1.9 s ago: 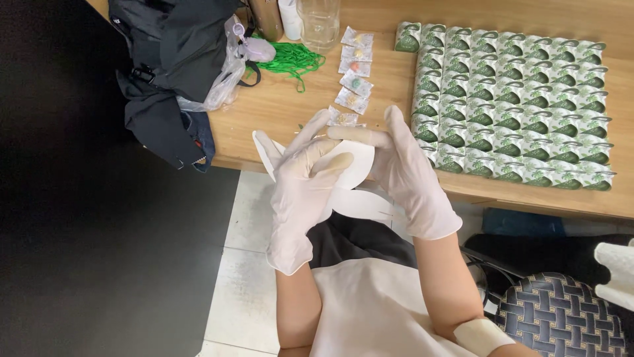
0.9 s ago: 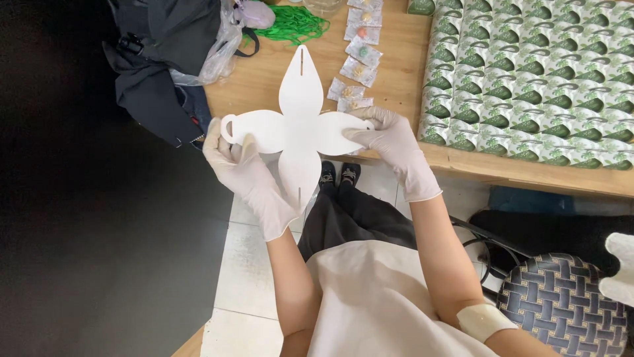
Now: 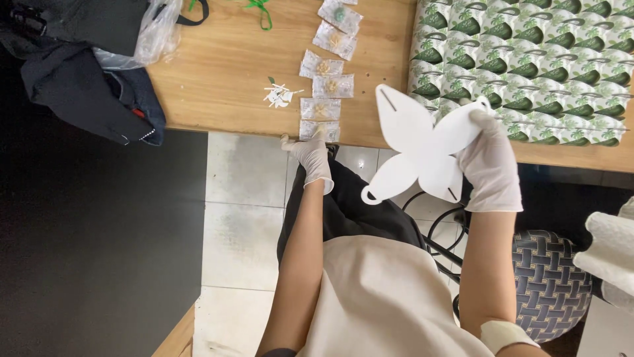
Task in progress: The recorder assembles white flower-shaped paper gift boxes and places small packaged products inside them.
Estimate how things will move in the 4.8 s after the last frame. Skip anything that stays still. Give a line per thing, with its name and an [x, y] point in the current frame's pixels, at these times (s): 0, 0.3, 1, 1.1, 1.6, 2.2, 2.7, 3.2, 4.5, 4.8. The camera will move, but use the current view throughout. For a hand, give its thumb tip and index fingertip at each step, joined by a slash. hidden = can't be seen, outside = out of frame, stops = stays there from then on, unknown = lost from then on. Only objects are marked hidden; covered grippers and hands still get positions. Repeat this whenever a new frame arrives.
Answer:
flower-shaped paper gift box, white with green print: [426, 151] [375, 146] [360, 134] [362, 133] [360, 129] [352, 129] [353, 130] [353, 121] [354, 126] [355, 128]
small clear wrapped product packet: [319, 131] [307, 145] [358, 127] [360, 126] [356, 123] [355, 127] [355, 128] [357, 125] hidden hidden
left hand: [322, 124]/[286, 133] [305, 139]/[284, 145] [361, 137]/[355, 113] [360, 136]/[354, 114] [359, 128]/[347, 109] [341, 147]/[321, 148] [351, 143]/[350, 152] [364, 151]/[343, 118] [354, 118]/[356, 108] [354, 120]/[354, 114]
right hand: [476, 111]/[472, 104] [402, 113]/[400, 102] [373, 105]/[376, 94] [371, 104]/[374, 93] [361, 123]/[374, 97] [364, 127]/[379, 88] [359, 130]/[376, 105] [360, 129]/[375, 119] [364, 124]/[364, 108] [360, 124]/[360, 112]

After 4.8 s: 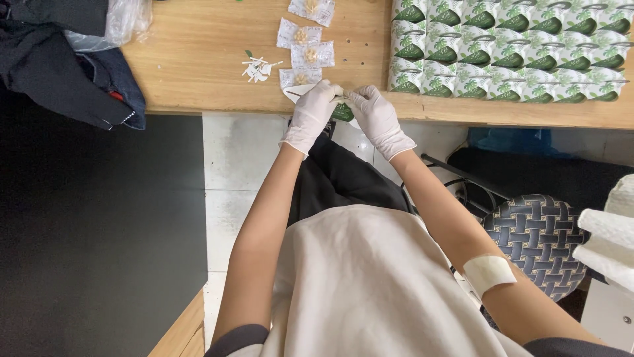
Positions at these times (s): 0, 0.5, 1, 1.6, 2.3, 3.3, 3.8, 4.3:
left hand: [341, 100]/[341, 93] [304, 106]/[283, 99] [327, 107]/[319, 101] [340, 113]/[345, 92] [343, 104]/[343, 96] [340, 103]/[342, 95] [342, 105]/[341, 102] [340, 109]/[338, 98]
right hand: [347, 104]/[347, 91] [351, 105]/[352, 96] [354, 105]/[352, 98] [355, 104]/[358, 101] [354, 104]/[357, 102] [356, 102]/[360, 98] [352, 99]/[363, 101] [354, 99]/[363, 96]

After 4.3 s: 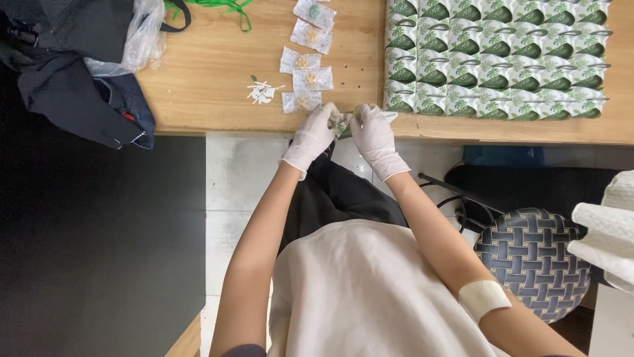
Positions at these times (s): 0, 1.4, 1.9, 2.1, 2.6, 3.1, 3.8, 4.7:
left hand: [338, 128]/[336, 117] [340, 126]/[337, 111] [340, 122]/[339, 116] [343, 124]/[340, 111] [334, 132]/[334, 97] [338, 135]/[338, 97] [340, 134]/[346, 105] [340, 116]/[345, 113]

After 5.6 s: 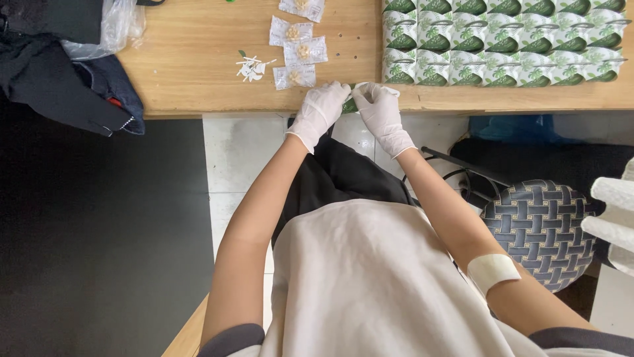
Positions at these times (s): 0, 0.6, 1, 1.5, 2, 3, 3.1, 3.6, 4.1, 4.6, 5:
flower-shaped paper gift box, white with green print: [352, 100] [353, 100] [352, 101] [334, 103] [327, 92] [330, 110] [334, 107] [340, 106] [340, 105] [342, 105] [344, 108]
left hand: [338, 97]/[341, 94] [339, 97]/[342, 96] [341, 99]/[337, 91] [314, 128]/[307, 125] [290, 106]/[298, 105] [318, 105]/[301, 81] [324, 107]/[316, 80] [339, 113]/[329, 79] [341, 110]/[335, 80] [341, 110]/[339, 93] [341, 106]/[340, 91]
right hand: [356, 92]/[358, 93] [358, 91]/[361, 94] [363, 88]/[372, 90] [346, 84]/[342, 75] [355, 94]/[356, 88] [341, 111]/[345, 105] [344, 108]/[348, 103] [348, 105]/[350, 98] [349, 104]/[352, 95] [349, 106]/[351, 99] [345, 108]/[348, 101]

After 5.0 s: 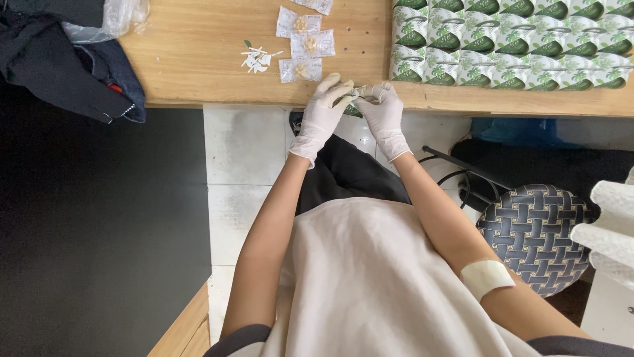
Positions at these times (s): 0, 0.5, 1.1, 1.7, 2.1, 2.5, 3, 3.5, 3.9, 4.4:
left hand: [350, 99]/[350, 84] [351, 99]/[350, 84] [353, 100]/[348, 92] [354, 103]/[350, 91] [353, 105]/[351, 92] [357, 101]/[349, 96] [355, 100]/[350, 94] [355, 101]/[349, 96] [355, 102]/[351, 88] [331, 118]/[324, 99]
right hand: [354, 100]/[359, 94] [353, 101]/[358, 92] [354, 100]/[359, 94] [362, 98]/[363, 95] [362, 98]/[364, 97] [364, 100]/[367, 103] [363, 97]/[369, 102] [362, 99]/[366, 103] [369, 102]/[372, 110] [359, 102]/[360, 89]

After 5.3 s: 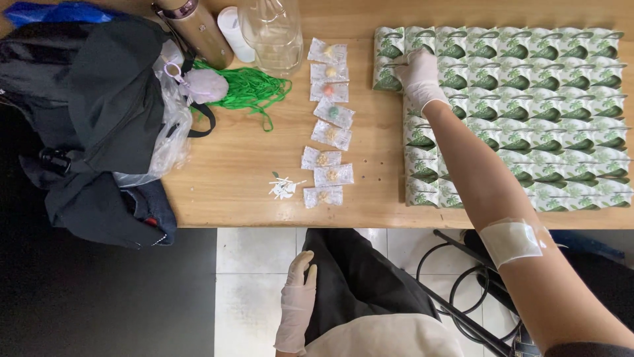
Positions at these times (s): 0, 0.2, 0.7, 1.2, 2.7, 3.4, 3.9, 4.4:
flower-shaped paper gift box, white with green print: [388, 76] [383, 72] [404, 81] stops
left hand: [316, 268]/[311, 254] [313, 267]/[307, 252] [311, 247]/[303, 232] [220, 202]/[204, 172] outside outside outside outside
right hand: [395, 67]/[395, 62] [395, 62]/[392, 56] [402, 120]/[401, 111] [391, 196]/[385, 184] [385, 212]/[377, 209] [378, 222]/[373, 218] [370, 241]/[361, 235] [195, 148]/[135, 68]

